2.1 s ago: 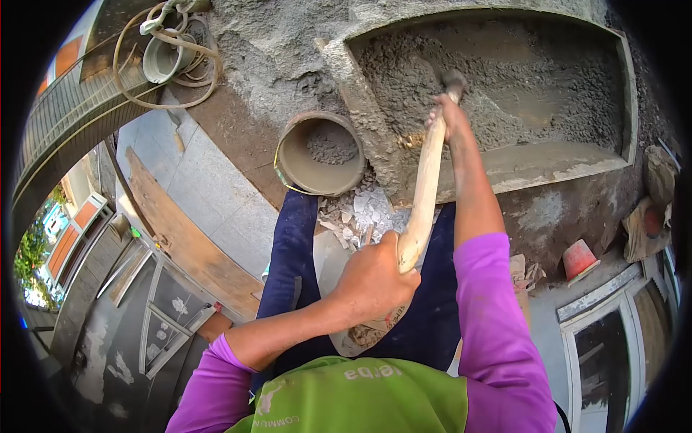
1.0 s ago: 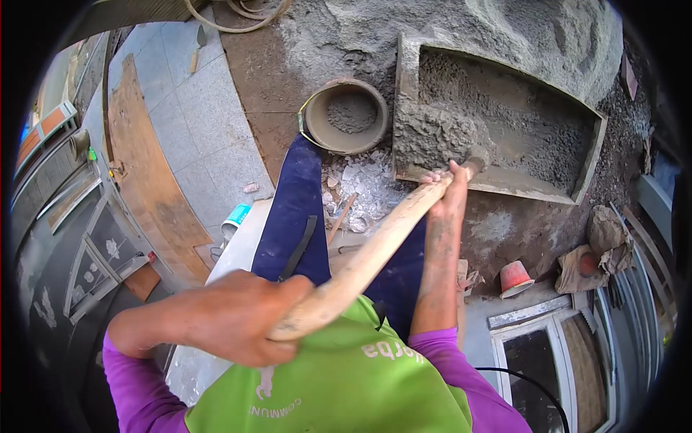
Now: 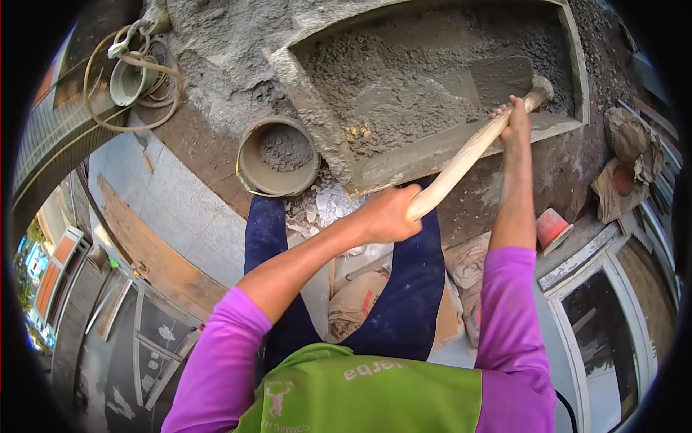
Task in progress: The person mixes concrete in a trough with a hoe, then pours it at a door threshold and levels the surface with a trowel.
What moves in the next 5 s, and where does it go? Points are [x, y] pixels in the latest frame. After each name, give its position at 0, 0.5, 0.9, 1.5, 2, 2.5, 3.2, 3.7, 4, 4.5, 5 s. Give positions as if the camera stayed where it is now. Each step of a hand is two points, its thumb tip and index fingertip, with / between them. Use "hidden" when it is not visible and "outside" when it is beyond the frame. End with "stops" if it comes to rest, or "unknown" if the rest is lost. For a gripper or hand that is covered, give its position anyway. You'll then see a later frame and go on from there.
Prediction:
wooden-handled hoe: [481, 142] [437, 152] [392, 169] [447, 182] [287, 296] [231, 244] [424, 84] [387, 156] [424, 174] [382, 261] [225, 239]
left hand: [417, 222]/[414, 207] [402, 237]/[392, 223] [380, 265]/[367, 256] [490, 298]/[454, 286] outside/[217, 412] [186, 316]/[187, 303] [390, 161]/[377, 154] [398, 254]/[373, 246] [469, 278]/[432, 267] outside/[307, 409] [180, 310]/[180, 300]
right hand: [510, 95]/[508, 101] [451, 107]/[448, 114] [394, 122]/[392, 127] [426, 119]/[428, 127] [362, 179]/[363, 193] [246, 206]/[250, 209] [439, 40]/[438, 49] [385, 109]/[385, 113] [406, 120]/[404, 123] [415, 157]/[417, 168] [245, 201]/[251, 203]

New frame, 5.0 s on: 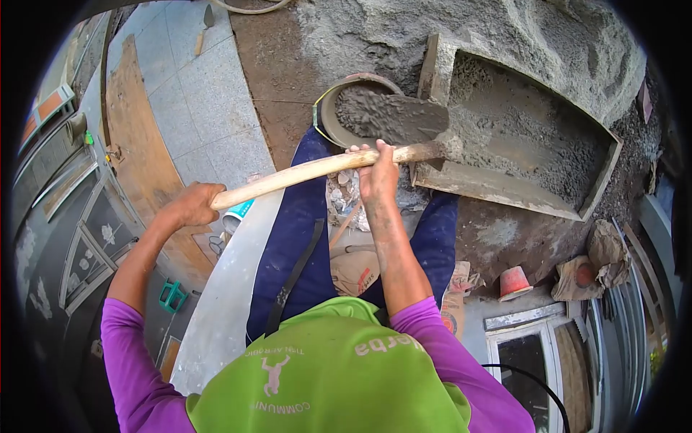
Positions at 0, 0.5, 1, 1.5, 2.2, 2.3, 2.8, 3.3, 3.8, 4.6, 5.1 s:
wooden-handled hoe: [337, 163] [521, 155] [474, 124] [481, 183] [493, 246] [457, 242] [371, 182] [524, 175] [551, 149] [542, 139] [542, 139]
left hand: [213, 217]/[218, 203] [497, 191]/[486, 173] [491, 184]/[476, 171] [516, 257]/[500, 243] [466, 372]/[456, 345] [375, 392]/[375, 354] [234, 229]/[237, 216] [513, 228]/[508, 212] [572, 199]/[552, 186] outside/[330, 15] [314, 82]/[310, 74]
right hand: [381, 141]/[378, 145] [543, 139]/[538, 143] [494, 92]/[487, 96] [485, 139]/[482, 145] [518, 194]/[511, 201] [497, 195]/[488, 202] [431, 167]/[425, 166] [540, 150]/[534, 153] [536, 198]/[529, 195] unknown

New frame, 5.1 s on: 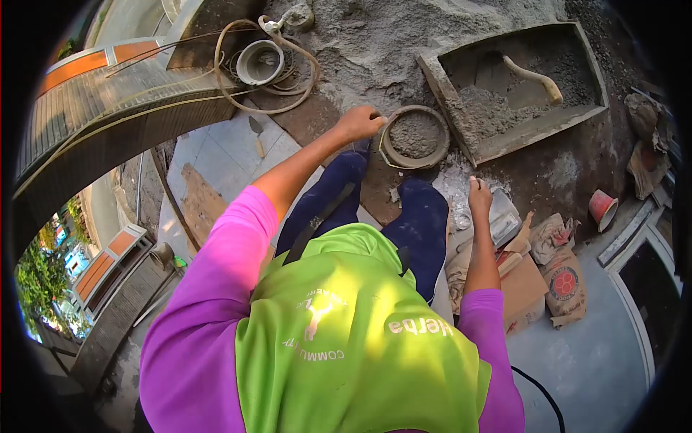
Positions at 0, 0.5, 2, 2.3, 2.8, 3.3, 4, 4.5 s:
red bucket with yellow handle: [414, 137] [415, 136] [243, 234] [265, 263] [289, 268] [247, 261] [203, 262] [177, 264]
left hand: [384, 119]/[377, 118] [381, 164]/[388, 154] [235, 240]/[238, 241] [255, 274]/[258, 275] [281, 291]/[282, 290] [241, 285]/[241, 290] [196, 280]/[195, 282] [170, 280]/[168, 279]
right hand: [473, 177]/[476, 179] [410, 251]/[413, 255] [504, 166]/[505, 170] [408, 130]/[417, 133] [215, 111]/[224, 107] [153, 181]/[157, 177] [123, 178]/[125, 175] [114, 178]/[116, 175]

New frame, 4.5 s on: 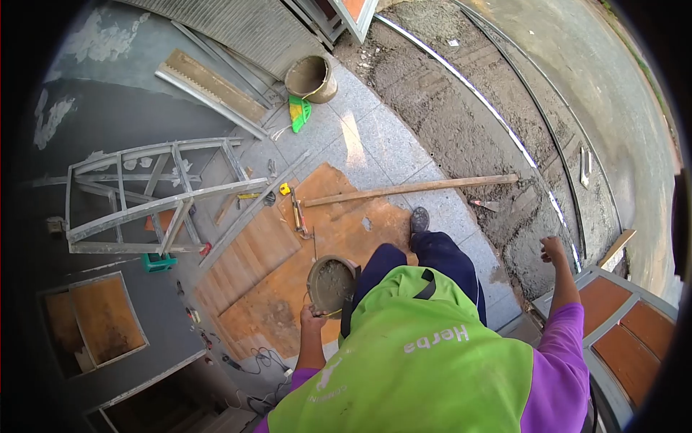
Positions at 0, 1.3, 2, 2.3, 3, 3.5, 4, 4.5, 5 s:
red bucket with yellow handle: [332, 286] [331, 61] outside outside [391, 28] [389, 18] [425, 21] [423, 17] [393, 48]
left hand: [309, 303]/[311, 302] [319, 64]/[316, 67] outside outside [372, 28]/[371, 33] [377, 33]/[378, 35] [421, 33]/[423, 36] [420, 33]/[422, 36] [402, 63]/[405, 66]
right hand: [542, 239]/[542, 242] [500, 91]/[503, 97] [402, 11]/[391, 13] [425, 14]/[416, 17] [408, 20]/[407, 27] [396, 3]/[398, 5] [427, 5]/[431, 6] outside/[428, 4] [384, 32]/[383, 34]

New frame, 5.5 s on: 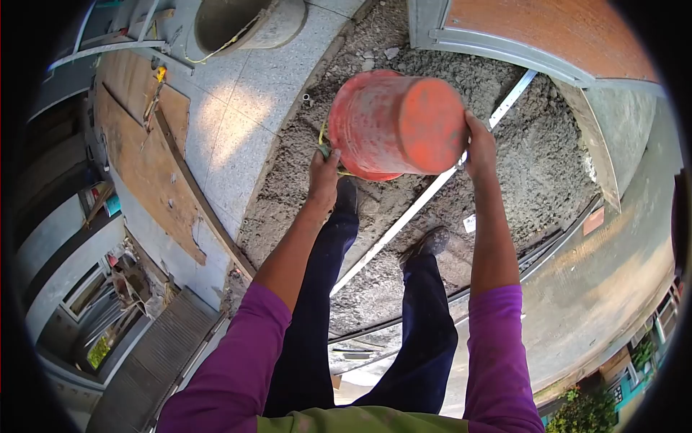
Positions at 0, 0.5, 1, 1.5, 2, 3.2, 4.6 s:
red bucket with yellow handle: [398, 126] [256, 215] [232, 294] [259, 334] [220, 341] [133, 291] [124, 264]
left hand: [337, 151]/[338, 148] [202, 292]/[203, 283] [192, 332]/[197, 330] [232, 371]/[233, 371] [201, 384]/[206, 385] [110, 301]/[115, 303] [102, 312]/[104, 310]
right hand: [471, 113]/[460, 110] [520, 298]/[519, 295] [539, 270]/[536, 267] [282, 76]/[315, 78] [110, 83]/[120, 77] [77, 230]/[80, 228] [111, 280]/[111, 279]

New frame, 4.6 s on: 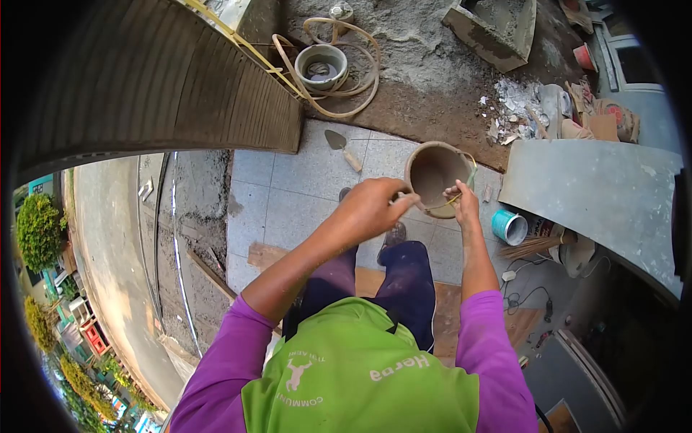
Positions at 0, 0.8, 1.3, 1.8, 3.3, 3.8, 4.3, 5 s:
red bucket with yellow handle: [439, 179] [405, 88] [406, 91] [406, 91] hidden hidden hidden hidden
wooden-handled pointed trowel: [342, 148] [342, 148] [340, 148] [427, 127] [187, 310] [188, 318] [190, 336] [153, 341]
left hand: [415, 200]/[406, 195] [379, 200]/[381, 207] [366, 192]/[366, 196] [299, 292]/[302, 289] [333, 375]/[336, 367] [278, 413]/[280, 408] [255, 409]/[258, 406] [224, 398]/[225, 395]
right hand: [459, 181]/[456, 186] [393, 90]/[399, 86] [343, 161]/[348, 160] [440, 135]/[446, 128] [189, 314]/[189, 307] [191, 327]/[191, 322] [191, 344]/[191, 340] [156, 348]/[156, 344]

